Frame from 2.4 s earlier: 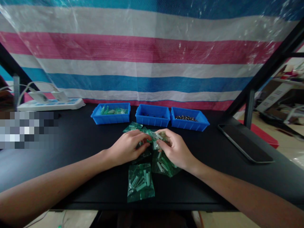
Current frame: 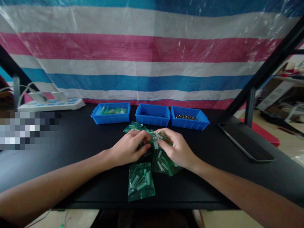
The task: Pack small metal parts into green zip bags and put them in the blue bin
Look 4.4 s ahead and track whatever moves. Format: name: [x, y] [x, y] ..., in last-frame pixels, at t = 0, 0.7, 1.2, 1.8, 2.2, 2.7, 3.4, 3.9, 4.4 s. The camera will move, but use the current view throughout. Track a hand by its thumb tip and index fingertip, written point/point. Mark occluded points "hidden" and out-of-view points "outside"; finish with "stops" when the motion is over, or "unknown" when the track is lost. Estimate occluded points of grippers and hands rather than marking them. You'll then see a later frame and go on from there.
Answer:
green zip bag of metal parts: [156, 139] [157, 136] [155, 140] [116, 107] [123, 110] stops
green zip bag of metal parts: hidden hidden hidden [150, 136] [150, 136] [150, 136] [150, 136] [158, 137] [159, 135]
green zip bag of metal parts: [163, 163] [163, 163] [163, 163] [163, 163] [163, 163] [163, 163] [159, 158] [166, 159] [166, 159]
green zip bag of metal parts: [141, 181] [141, 181] [141, 181] [141, 181] [141, 181] [141, 181] [142, 165] [145, 166] [148, 160]
left hand: [149, 144]/[149, 143] [149, 139]/[150, 143] [151, 135]/[147, 141] [112, 105]/[111, 103] [122, 114]/[123, 113] [144, 148]/[147, 137] [141, 160]/[147, 143] [143, 161]/[152, 146] [149, 153]/[154, 143]
right hand: [158, 139]/[152, 134] [164, 134]/[158, 132] [160, 146]/[147, 146] [155, 148]/[152, 143] [161, 148]/[157, 138] [166, 149]/[161, 133] [155, 164]/[150, 148] [157, 139]/[157, 129] [161, 133]/[162, 130]

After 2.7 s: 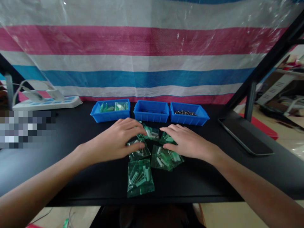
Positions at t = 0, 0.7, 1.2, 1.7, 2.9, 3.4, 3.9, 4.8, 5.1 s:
green zip bag of metal parts: [152, 133] [152, 133] [157, 133] [158, 131] [153, 136] [153, 135] [154, 135] [156, 132] [155, 132]
green zip bag of metal parts: [140, 177] [141, 162] [145, 162] [147, 157] stops
left hand: [142, 144]/[146, 134] [140, 157]/[146, 140] [142, 157]/[151, 142] [148, 150]/[153, 140] [140, 142]/[147, 145] [142, 141]/[147, 145] [141, 139]/[145, 144] [142, 138]/[148, 141] [143, 139]/[148, 142]
right hand: [165, 146]/[160, 129] [155, 161]/[149, 144] [156, 135]/[156, 126] [160, 130]/[161, 127] [162, 141]/[156, 135] [162, 137]/[158, 132] [162, 139]/[163, 128] [163, 139]/[162, 129] [163, 136]/[162, 128]

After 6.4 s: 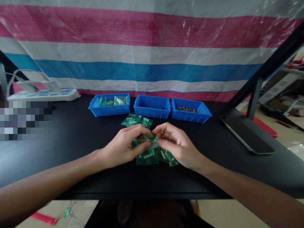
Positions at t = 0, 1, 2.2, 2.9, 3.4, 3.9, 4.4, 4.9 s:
green zip bag of metal parts: [151, 139] [150, 141] [149, 141] [148, 144] [148, 145] [148, 145] [149, 145] [110, 93]
left hand: [150, 142]/[151, 139] [148, 143]/[151, 140] [148, 141]/[149, 135] [148, 135]/[143, 141] [149, 136]/[144, 143] [149, 135]/[143, 142] [148, 136]/[145, 141] [105, 91]/[104, 86]
right hand: [157, 141]/[154, 134] [159, 140]/[157, 145] [157, 138]/[154, 142] [156, 140]/[156, 144] [157, 140]/[155, 145] [156, 141]/[155, 146] [156, 141]/[155, 146] [158, 139]/[154, 140]

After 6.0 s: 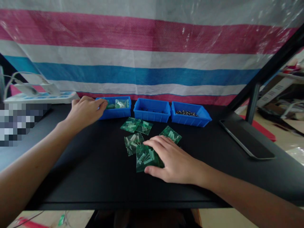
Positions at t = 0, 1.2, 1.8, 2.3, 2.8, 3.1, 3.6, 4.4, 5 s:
green zip bag of metal parts: [163, 161] [163, 161] [163, 161] [163, 161] [171, 156] [166, 154] [163, 151] [163, 142] [157, 139]
green zip bag of metal parts: [148, 158] [151, 164] stops
green zip bag of metal parts: [171, 135] [169, 132] [164, 133] [163, 133] [156, 129] stops
left hand: [106, 104]/[106, 101] [141, 137]/[147, 132] [141, 137]/[147, 132] [142, 137]/[147, 132] [142, 137]/[147, 133] [141, 137]/[147, 132] [141, 137]/[147, 132] [141, 137]/[146, 132] [152, 144]/[145, 149]
right hand: [147, 170]/[143, 146] [163, 131]/[161, 125] [165, 139]/[162, 134] [162, 146]/[159, 144] [168, 151]/[161, 147] [167, 150]/[163, 153] [163, 144]/[157, 145] [163, 143]/[161, 142] [156, 139]/[157, 130]

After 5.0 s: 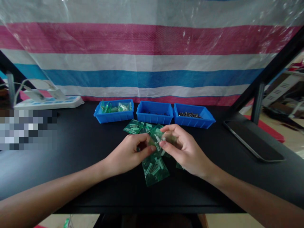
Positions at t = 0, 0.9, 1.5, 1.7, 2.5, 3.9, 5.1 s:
green zip bag of metal parts: [161, 142] [157, 136] [159, 140] [159, 137] [155, 140] [87, 92] [108, 105]
left hand: [156, 147]/[149, 153] [151, 139]/[144, 141] [145, 141]/[150, 138] [148, 140]/[150, 128] [150, 142]/[144, 145] [84, 95]/[81, 91] [107, 107]/[110, 110]
right hand: [160, 142]/[161, 133] [160, 139]/[169, 143] [163, 137]/[167, 129] [165, 136]/[167, 123] [160, 142]/[165, 145] [154, 160]/[151, 159] [153, 169]/[151, 162]

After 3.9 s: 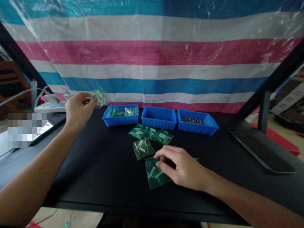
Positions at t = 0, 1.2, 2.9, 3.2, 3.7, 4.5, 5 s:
green zip bag of metal parts: [99, 98] [117, 109] [117, 110] stops
green zip bag of metal parts: [158, 172] [157, 173] [155, 170] [153, 166] [158, 151] [158, 148] [157, 155]
left hand: [97, 100]/[94, 97] [115, 112]/[117, 114] [115, 112]/[118, 108] [116, 112]/[118, 109] [120, 113]/[121, 109] [151, 151]/[154, 148] [152, 171]/[158, 152]
right hand: [158, 163]/[155, 162] [157, 172]/[154, 166] [158, 186]/[148, 157] [159, 174]/[149, 158] [165, 153]/[160, 137] [166, 149]/[164, 148] [163, 152]/[164, 155]

